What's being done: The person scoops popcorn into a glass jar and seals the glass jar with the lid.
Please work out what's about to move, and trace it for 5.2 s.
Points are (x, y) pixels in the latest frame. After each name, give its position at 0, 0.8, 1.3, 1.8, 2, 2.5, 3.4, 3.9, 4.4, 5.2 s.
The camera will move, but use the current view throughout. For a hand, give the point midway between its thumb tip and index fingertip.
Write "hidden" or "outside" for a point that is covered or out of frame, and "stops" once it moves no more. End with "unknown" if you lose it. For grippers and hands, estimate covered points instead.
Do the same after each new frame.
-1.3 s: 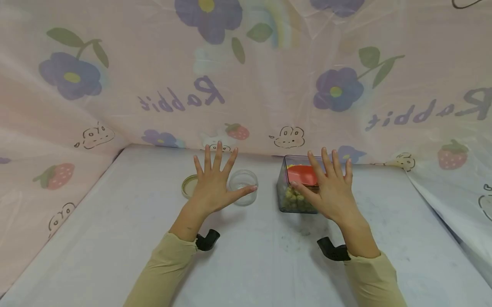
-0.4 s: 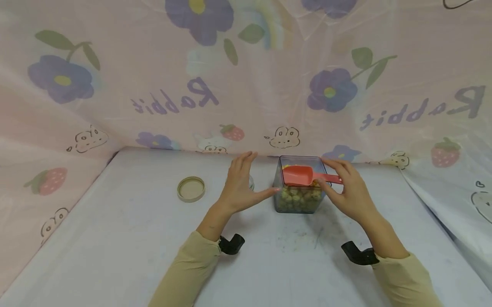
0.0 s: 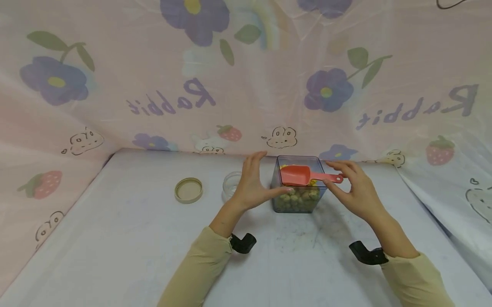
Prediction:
red plastic scoop: (304, 176) (305, 176) (305, 176) (315, 167) (317, 165) (320, 164) (310, 165) (305, 168) (303, 171) (309, 169)
left hand: (280, 171) (292, 168) stops
right hand: (330, 174) (328, 177) (330, 178) (340, 166) (341, 163) (342, 161) (327, 161) (325, 164) (323, 168) (329, 170)

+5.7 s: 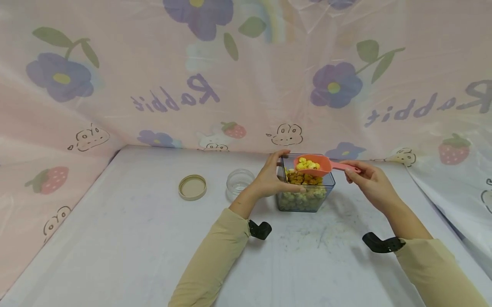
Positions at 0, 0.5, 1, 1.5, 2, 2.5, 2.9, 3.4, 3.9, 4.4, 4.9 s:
red plastic scoop: (321, 165) (322, 165) (319, 165) (312, 167) (301, 171) (285, 175) (277, 176) (266, 183) stops
left hand: (300, 169) (300, 168) (295, 167) (284, 170) (269, 173) (252, 178) (247, 181) (242, 182) stops
right hand: (345, 168) (345, 167) (344, 171) (340, 174) (328, 179) (311, 185) (303, 190) (287, 196) (284, 197) stops

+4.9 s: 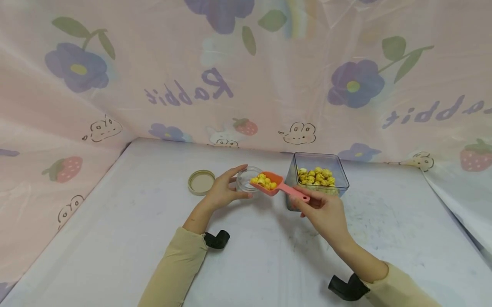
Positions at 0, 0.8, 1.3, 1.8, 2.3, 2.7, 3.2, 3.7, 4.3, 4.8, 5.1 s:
red plastic scoop: (276, 185) (276, 182) (275, 185) (276, 187) (276, 186) (280, 181) (292, 175) (309, 171) (331, 168) (341, 171) (343, 174)
left hand: (252, 181) (252, 181) (251, 181) (251, 181) (251, 181) (251, 181) (258, 175) (271, 170) (289, 168) (300, 166) (305, 165)
right hand: (295, 194) (293, 188) (295, 196) (296, 204) (297, 203) (304, 197) (318, 192) (336, 189) (359, 185) (371, 185) (375, 185)

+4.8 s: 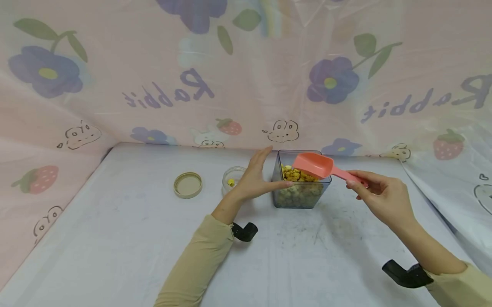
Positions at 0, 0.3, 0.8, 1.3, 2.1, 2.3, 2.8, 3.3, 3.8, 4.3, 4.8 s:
red plastic scoop: (323, 167) (325, 170) (328, 169) (331, 167) (323, 168) (317, 170) (314, 173) (311, 174) (310, 172) stops
right hand: (351, 179) (355, 178) (358, 172) (361, 166) (344, 162) (338, 164) (333, 167) stops

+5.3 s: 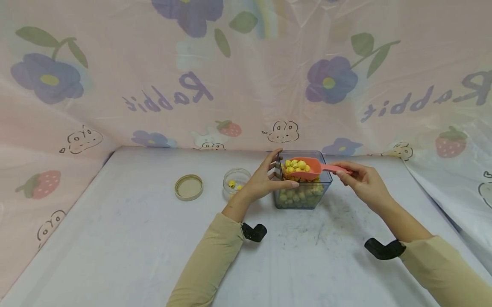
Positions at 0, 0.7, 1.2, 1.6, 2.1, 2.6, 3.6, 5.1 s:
red plastic scoop: (311, 168) (314, 167) (313, 167) (310, 168) (301, 171) (286, 174) (271, 181) (264, 185)
left hand: (291, 164) (291, 165) (288, 166) (281, 169) (267, 172) (253, 176) (239, 181) (237, 182)
right hand: (337, 169) (339, 169) (340, 169) (335, 173) (328, 176) (315, 183) (295, 190) (285, 193)

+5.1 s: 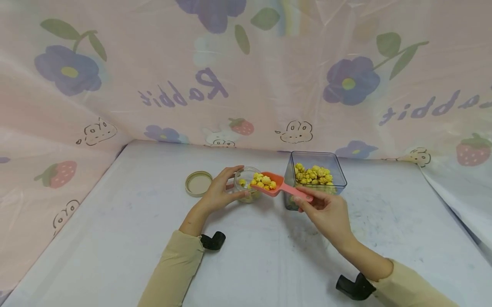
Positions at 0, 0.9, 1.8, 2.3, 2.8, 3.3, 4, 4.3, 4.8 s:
red plastic scoop: (277, 185) (277, 179) (278, 187) (278, 187) (285, 178) (302, 165) (325, 159) (331, 160) (335, 164)
left hand: (249, 181) (249, 181) (248, 181) (249, 181) (248, 181) (253, 178) (275, 169) (283, 168) (294, 167)
right hand: (298, 195) (296, 182) (300, 199) (300, 201) (311, 194) (330, 182) (354, 175) (361, 175) (365, 177)

